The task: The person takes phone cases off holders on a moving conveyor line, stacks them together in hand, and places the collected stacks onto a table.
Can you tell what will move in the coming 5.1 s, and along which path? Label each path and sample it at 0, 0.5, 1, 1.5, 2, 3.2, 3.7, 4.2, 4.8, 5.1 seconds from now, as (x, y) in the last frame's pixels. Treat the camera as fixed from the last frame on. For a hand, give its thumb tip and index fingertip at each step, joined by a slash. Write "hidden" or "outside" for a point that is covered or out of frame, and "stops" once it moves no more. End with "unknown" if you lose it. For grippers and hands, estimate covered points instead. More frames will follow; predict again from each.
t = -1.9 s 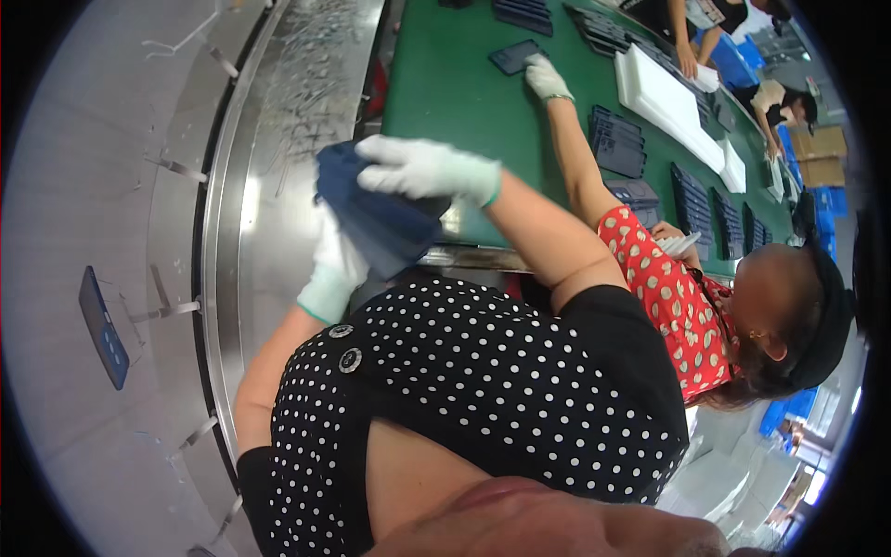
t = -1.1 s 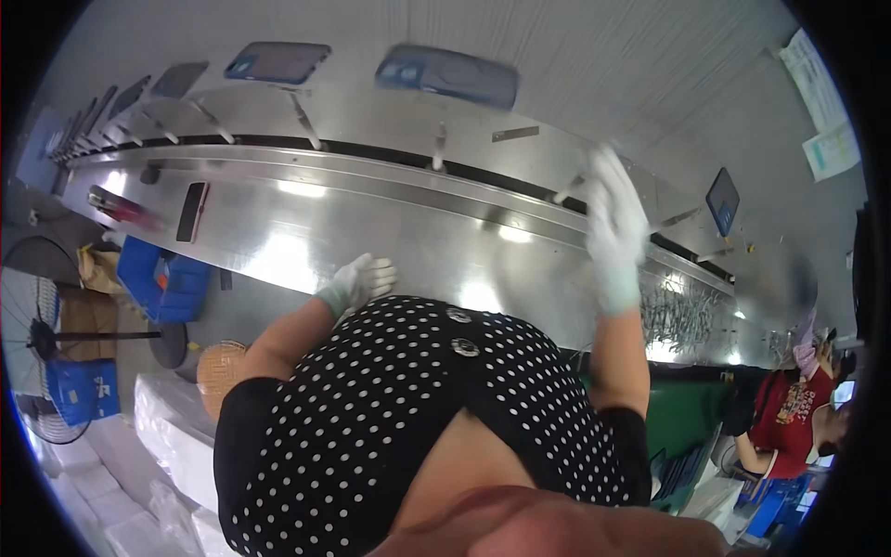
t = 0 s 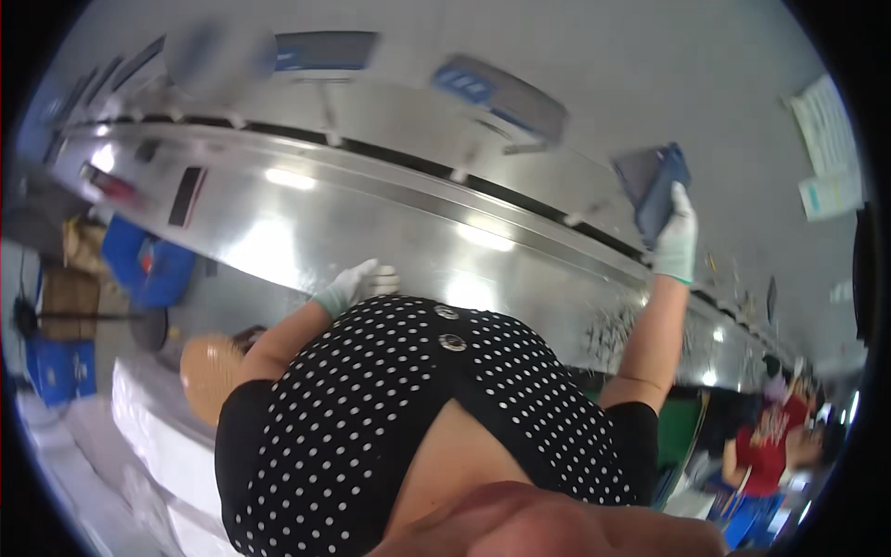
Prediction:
stack of blue phone cases: (661, 195) (388, 234) (339, 253) (301, 244) (245, 228) (214, 231) (194, 205) (233, 221) stops
blue phone case: (323, 52) (323, 52) (467, 71) (488, 89) hidden hidden hidden hidden hidden hidden
blue phone case: hidden hidden hidden hidden (256, 30) (281, 27) (238, 206) hidden hidden hidden
small bunch of blue phone cases: hidden hidden hidden hidden hidden (185, 37) (185, 37) (286, 19) (269, 109) (263, 76)
left hand: (377, 259)/(395, 272) (393, 226)/(412, 207) (350, 231)/(378, 222) (324, 215)/(354, 207) (276, 211)/(309, 193) (232, 218)/(255, 216) (217, 193)/(250, 180) (240, 210)/(253, 193) (225, 206)/(251, 196) (221, 208)/(250, 197)
right hand: (674, 182)/(660, 170) (402, 225)/(404, 177) (449, 49)/(460, 65) (507, 58)/(497, 65) (289, 191)/(310, 143) (295, 2)/(298, 15) (227, 184)/(246, 157) (250, 20)/(267, 12) (251, 106)/(260, 92) (238, 72)/(251, 63)

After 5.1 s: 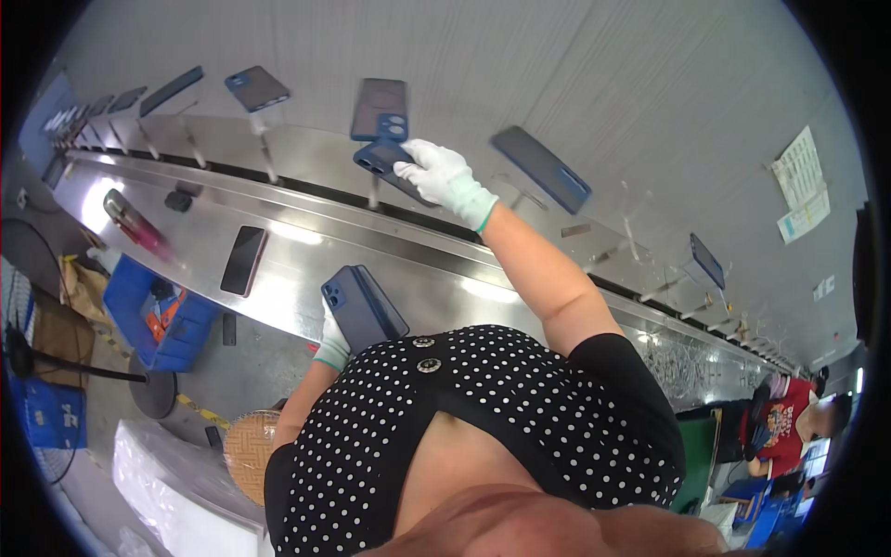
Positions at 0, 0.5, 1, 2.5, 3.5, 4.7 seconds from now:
stack of blue phone cases: (363, 308) (364, 308) (364, 310) (369, 311) (641, 433) hidden
small bunch of blue phone cases: (397, 170) (522, 162) (532, 233) (496, 147) hidden hidden
left hand: (322, 290)/(356, 282) (329, 286)/(355, 280) (342, 289)/(362, 282) (336, 289)/(363, 280) (651, 407)/(629, 415) (441, 335)/(457, 339)
right hand: (398, 169)/(403, 160) (513, 140)/(526, 125) (540, 215)/(549, 161) (488, 118)/(489, 113) (662, 429)/(662, 420) (622, 193)/(615, 189)

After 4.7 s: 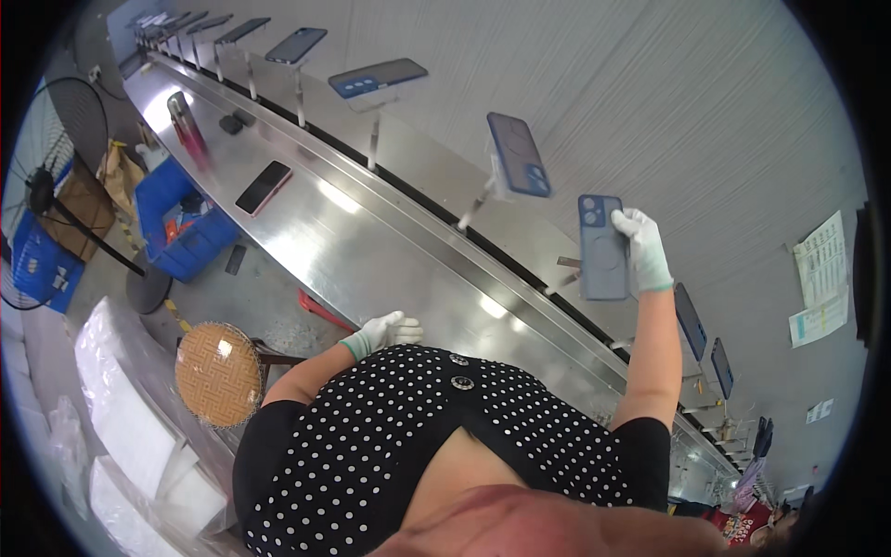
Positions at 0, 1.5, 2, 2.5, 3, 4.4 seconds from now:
stack of blue phone cases: (603, 248) (357, 280) (357, 269) (347, 251) stops
small bunch of blue phone cases: hidden (586, 230) (481, 188) (467, 194) hidden hidden
blue phone case: hidden hidden hidden hidden (431, 104) (457, 158)
left hand: (403, 312)/(420, 324) (351, 270)/(365, 274) (353, 258)/(367, 268) (336, 237)/(357, 244) stops
right hand: (611, 216)/(607, 214) (586, 204)/(581, 215) (491, 176)/(507, 171) (467, 180)/(477, 172) (427, 171)/(410, 173) (472, 172)/(482, 164)

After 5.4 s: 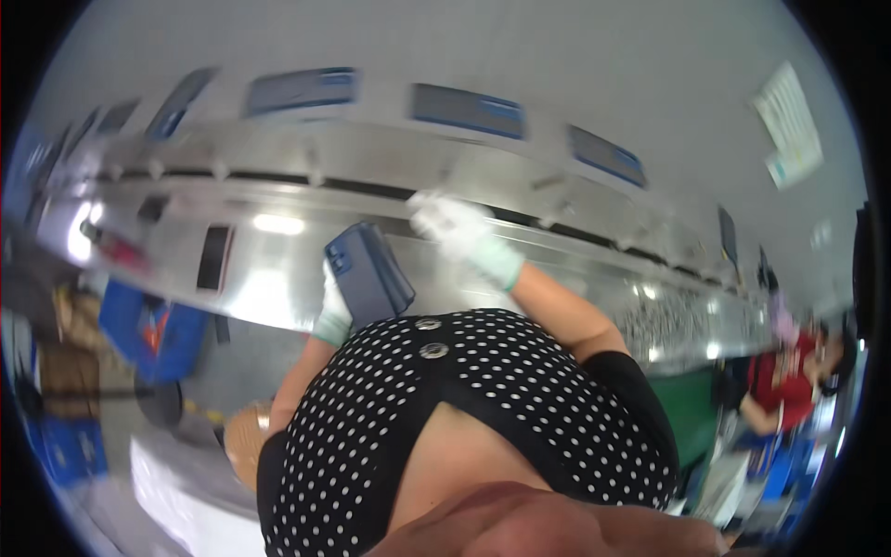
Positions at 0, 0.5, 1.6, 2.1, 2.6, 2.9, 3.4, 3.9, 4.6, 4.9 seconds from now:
stack of blue phone cases: (369, 273) (253, 278) (146, 252) (122, 251) (106, 248) (99, 246) (78, 241) (61, 238) (46, 233) (46, 297)
small bunch of blue phone cases: (302, 92) (282, 87) (153, 127) (216, 100) (87, 147) (96, 129) (52, 180) (53, 149) hidden hidden
left hand: (330, 250)/(367, 238) (229, 262)/(255, 248) (131, 244)/(146, 238) (111, 243)/(124, 236) (96, 241)/(107, 233) (88, 241)/(98, 234) (73, 231)/(80, 225) (58, 230)/(64, 224) (49, 213)/(57, 225) (34, 265)/(41, 276)
right hand: (420, 218)/(415, 208) (310, 86)/(330, 67) (168, 123)/(185, 109) (241, 71)/(253, 79) (97, 131)/(115, 106) (107, 113)/(117, 114) (57, 186)/(64, 171) (59, 129)/(67, 127) (39, 232)/(45, 227) (51, 326)/(56, 327)

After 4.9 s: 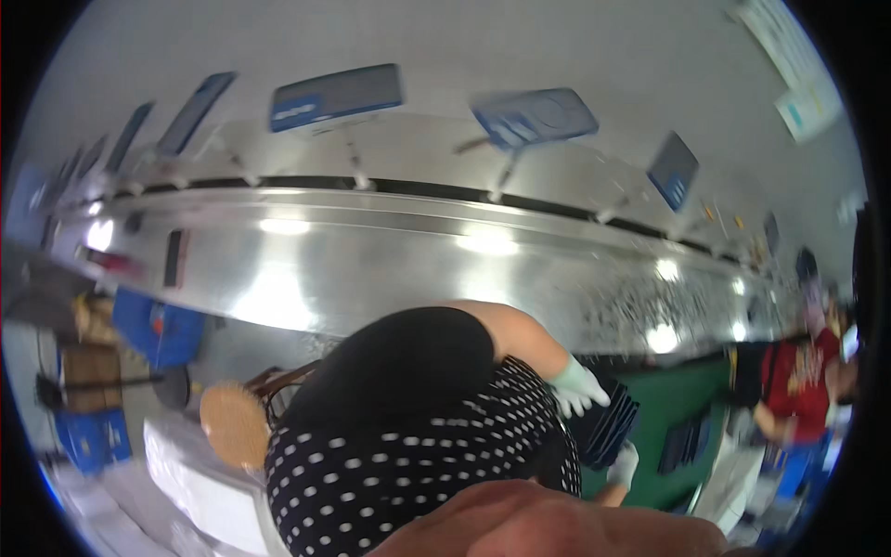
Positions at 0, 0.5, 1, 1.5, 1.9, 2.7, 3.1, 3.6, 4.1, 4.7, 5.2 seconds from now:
stack of blue phone cases: (536, 118) (582, 104) (666, 122) (187, 93) (116, 155) (132, 237) (129, 239) (115, 226) (80, 228) (54, 234) (38, 231)
small bunch of blue phone cases: hidden hidden hidden hidden (107, 93) (155, 95) (177, 87) (120, 80) hidden hidden hidden
left hand: (601, 398)/(590, 404) (380, 269)/(394, 292) (230, 227)/(255, 243) (166, 229)/(189, 242) (88, 232)/(121, 217) (82, 226)/(98, 221) (80, 230)/(94, 227) (69, 217)/(83, 211) (41, 227)/(51, 218) (26, 230)/(34, 223) unknown
right hand: (617, 446)/(623, 439) (618, 129)/(648, 131) (688, 105)/(682, 114) (152, 23)/(187, 0) (49, 115)/(102, 57) (76, 107)/(96, 93) (116, 69)/(132, 68) (59, 88)/(77, 76) (66, 102)/(78, 79) unknown

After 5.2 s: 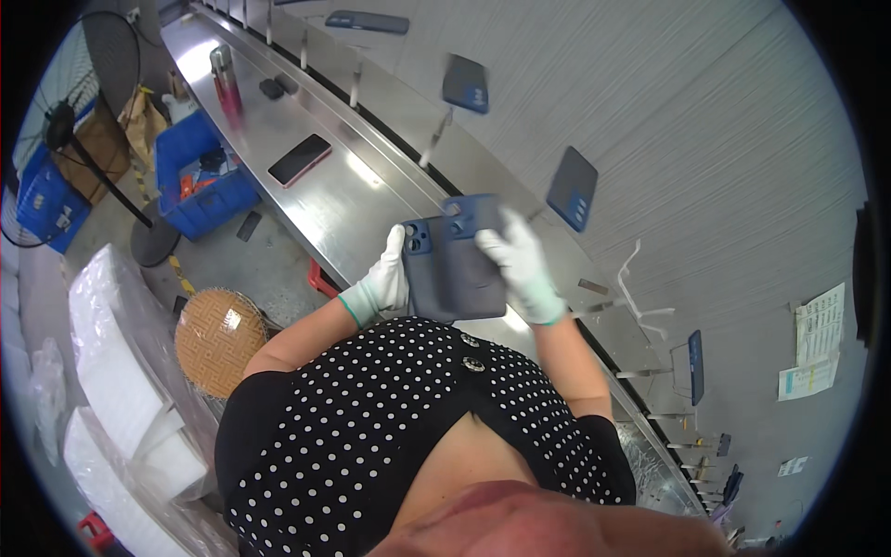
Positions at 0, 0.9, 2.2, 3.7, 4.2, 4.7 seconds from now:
stack of blue phone cases: (434, 269) (341, 208) (274, 139) (218, 74) (204, 30) (196, 48)
small bunch of blue phone cases: hidden (565, 182) (448, 98) outside (200, 15) hidden
left hand: (395, 224)/(440, 234) (325, 184)/(346, 192) (271, 126)/(280, 126) (222, 62)/(229, 59) (214, 29)/(225, 35) (213, 39)/(209, 50)
right hand: (478, 230)/(486, 208) (572, 169)/(562, 173) (462, 78)/(457, 84) outside (201, 8)/(214, 8) (198, 32)/(209, 41)

